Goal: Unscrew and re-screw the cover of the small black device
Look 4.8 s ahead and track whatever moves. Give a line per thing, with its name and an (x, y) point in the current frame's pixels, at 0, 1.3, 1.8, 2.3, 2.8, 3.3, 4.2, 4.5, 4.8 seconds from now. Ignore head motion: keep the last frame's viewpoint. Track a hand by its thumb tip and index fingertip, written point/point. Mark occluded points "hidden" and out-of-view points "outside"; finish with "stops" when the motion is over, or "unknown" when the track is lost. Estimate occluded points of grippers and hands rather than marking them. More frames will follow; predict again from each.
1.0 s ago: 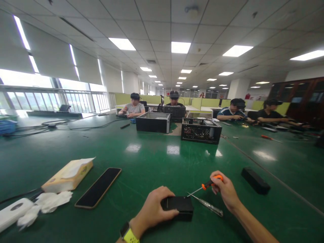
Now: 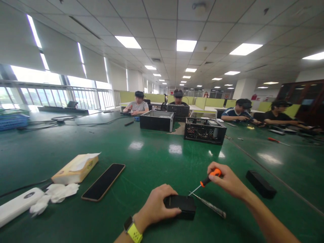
orange and black screwdriver: (205, 182) (195, 179) (194, 180) (197, 181) (194, 179) (198, 183) (198, 182) (196, 181) (196, 181)
right hand: (210, 177)/(210, 176) (194, 172)/(191, 164) (195, 174)/(189, 164) (194, 174)/(193, 167) (196, 174)/(191, 165) (195, 179)/(192, 168) (195, 176)/(193, 166) (197, 175)/(192, 165) (198, 175)/(191, 165)

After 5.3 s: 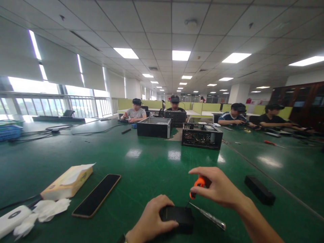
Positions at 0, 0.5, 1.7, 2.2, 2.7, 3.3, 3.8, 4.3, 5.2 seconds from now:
orange and black screwdriver: (193, 193) (193, 191) (192, 193) (194, 195) (191, 191) (192, 191) (187, 199) (187, 200) (189, 205)
right hand: (193, 189)/(189, 177) (193, 185)/(188, 175) (194, 189)/(187, 176) (193, 190)/(189, 179) (196, 188)/(187, 177) (192, 183)/(194, 185) (187, 190)/(189, 192) (187, 190)/(190, 193) (187, 202)/(184, 189)

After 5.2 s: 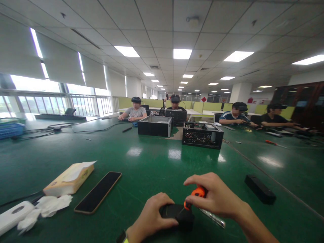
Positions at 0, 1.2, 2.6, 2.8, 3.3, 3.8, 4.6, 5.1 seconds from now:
right hand: (187, 200)/(184, 187) (189, 200)/(196, 197) (192, 200)/(186, 190) (193, 198)/(185, 187) (191, 201)/(183, 189) (189, 203)/(186, 192) (191, 202)/(183, 190) (193, 202)/(183, 188)

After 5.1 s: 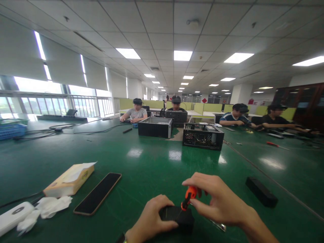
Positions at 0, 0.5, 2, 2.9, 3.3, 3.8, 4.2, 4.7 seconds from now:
right hand: (193, 204)/(182, 190) (191, 203)/(184, 190) (194, 204)/(193, 199) (193, 201)/(187, 190) (192, 204)/(186, 189) (192, 205)/(188, 192) (192, 203)/(188, 193) (190, 208)/(199, 202)

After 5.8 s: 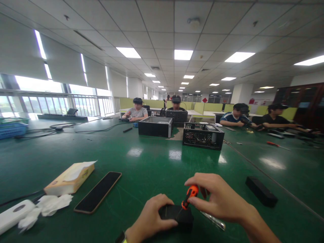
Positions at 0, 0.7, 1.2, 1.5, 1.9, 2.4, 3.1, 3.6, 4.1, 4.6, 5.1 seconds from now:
orange and black screwdriver: (186, 202) (187, 203) (195, 185) (197, 193) stops
clear tester screwdriver: (209, 217) (209, 217) (209, 217) (209, 217) (206, 221) (209, 221) (207, 217) (206, 214) (206, 217) (209, 221) (207, 225)
right hand: (192, 201)/(186, 191) (194, 200)/(193, 196) (202, 186)/(203, 187) (205, 200)/(207, 200) (212, 225)/(211, 221) (214, 223)/(217, 223) (209, 222)/(211, 219) (208, 216)/(211, 219) (211, 227)/(214, 227) (203, 211)/(202, 200) (182, 232)/(181, 210)

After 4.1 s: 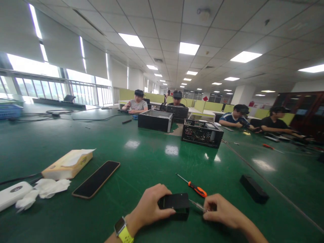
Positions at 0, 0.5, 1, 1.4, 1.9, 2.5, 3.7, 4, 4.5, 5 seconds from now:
orange and black screwdriver: (193, 186) (193, 186) (193, 186) (193, 186) (193, 186) (193, 186) (193, 185) (205, 188) (204, 189) (189, 181)
clear tester screwdriver: (202, 209) (205, 213) (204, 215) (203, 218) stops
small black device: (174, 205) (174, 206) (176, 207) (224, 176) (233, 179) stops
small black device: (254, 189) (254, 189) (254, 189) (254, 189) (254, 189) (252, 185) (173, 206) stops
left hand: (175, 213)/(172, 200) (175, 214)/(173, 200) (175, 216)/(173, 199) (169, 197)/(170, 183) (169, 198)/(171, 192) (168, 196)/(170, 189) (173, 212)/(174, 199) (172, 212)/(173, 198) (173, 211)/(173, 198) (174, 211)/(173, 199)
right hand: (205, 218)/(207, 218) (198, 203)/(197, 194) (178, 221)/(177, 201) (222, 177)/(228, 178) (231, 175)/(239, 180) (250, 186)/(258, 187) (201, 189)/(201, 188) (213, 180)/(209, 184) (212, 183)/(210, 184) (187, 171)/(194, 177)

